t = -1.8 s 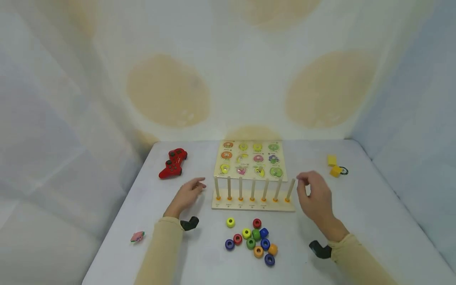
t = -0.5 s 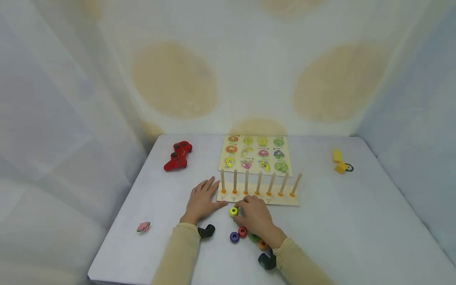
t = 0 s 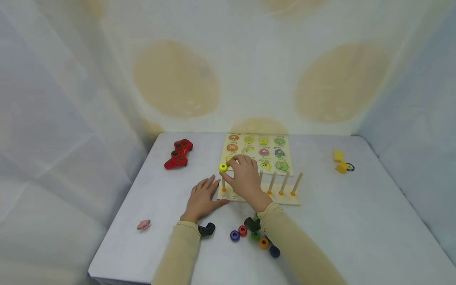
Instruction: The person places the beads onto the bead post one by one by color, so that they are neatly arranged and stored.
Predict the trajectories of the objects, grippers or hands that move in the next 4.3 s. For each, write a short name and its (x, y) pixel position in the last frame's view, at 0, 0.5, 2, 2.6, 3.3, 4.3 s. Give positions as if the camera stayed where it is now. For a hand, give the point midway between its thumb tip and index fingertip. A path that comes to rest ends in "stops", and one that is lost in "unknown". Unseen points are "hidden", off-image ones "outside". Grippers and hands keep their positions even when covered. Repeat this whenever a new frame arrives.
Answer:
yellow bead: (223, 168) (224, 189) stops
yellow bead: (251, 225) (251, 225) (226, 164) (224, 185) stops
red bead: (259, 212) (259, 212) (259, 212) (259, 212) (254, 208) (237, 166)
right hand: (226, 170) (251, 188) (226, 167) (248, 165) (254, 211) (236, 168)

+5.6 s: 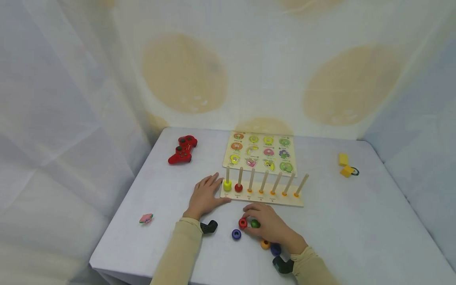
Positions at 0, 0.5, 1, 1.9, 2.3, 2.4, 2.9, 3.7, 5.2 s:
red bead: (243, 223) (247, 168) (240, 184) stops
green bead: (255, 224) (255, 224) (255, 224) (255, 224) (256, 221) (255, 212) (255, 166) (250, 189) (250, 189)
green bead: (263, 225) (263, 225) (263, 225) (263, 225) (263, 225) (263, 225) (263, 225) (263, 225) (259, 169)
right hand: (244, 223) (248, 171) (245, 166) (254, 221) (256, 220) (256, 212) (256, 168) (264, 199) (261, 173)

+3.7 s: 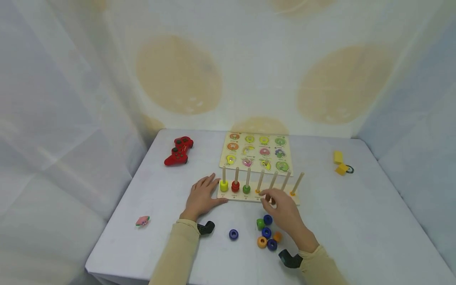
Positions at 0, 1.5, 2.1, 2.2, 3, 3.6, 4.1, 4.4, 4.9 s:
green bead: (260, 224) (255, 169) (247, 185) stops
blue bead: (268, 219) (268, 219) (268, 219) (268, 219) (273, 211) (273, 197) (263, 169) stops
right hand: (261, 198) (257, 173) (253, 167) (254, 167) (273, 204) (272, 198) (263, 171) stops

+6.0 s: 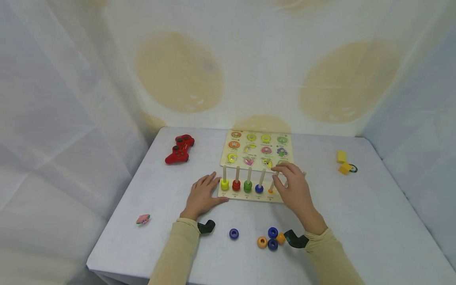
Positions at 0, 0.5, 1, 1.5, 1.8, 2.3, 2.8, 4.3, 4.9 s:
blue bead: (273, 233) (273, 233) (267, 231) (267, 189) (267, 167) (263, 172) (260, 185) stops
orange bead: (281, 238) (281, 238) (281, 238) (281, 238) (281, 238) (281, 238) (281, 238) (284, 175) (278, 170)
right hand: (274, 175) (276, 222) (267, 231) (268, 191) (269, 170) (265, 171) (269, 176) (281, 175) (277, 170)

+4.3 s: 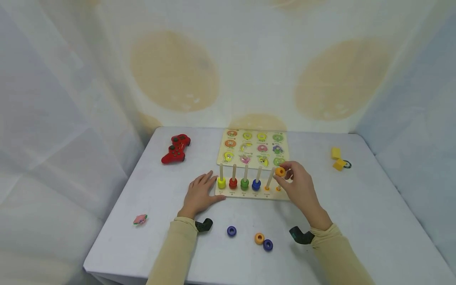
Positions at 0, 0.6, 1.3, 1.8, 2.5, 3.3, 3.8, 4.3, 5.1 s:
orange bead: (280, 172) (274, 167) (270, 180) (267, 188) stops
orange bead: (259, 238) (259, 238) (259, 238) (259, 238) (255, 216) (269, 183) stops
purple bead: (268, 245) (268, 245) (268, 245) (268, 245) (268, 245) (268, 245) (268, 245) (268, 245) (267, 226)
right hand: (278, 173) (273, 167) (258, 182) (255, 237) (255, 217) (276, 165) (278, 170) (267, 215) (270, 223)

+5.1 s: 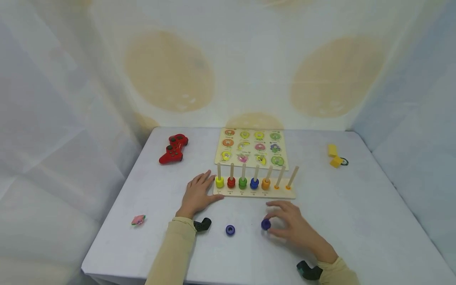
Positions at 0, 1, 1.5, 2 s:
purple bead: (266, 224) (277, 185) stops
right hand: (269, 221) (287, 167) (237, 215) (232, 230)

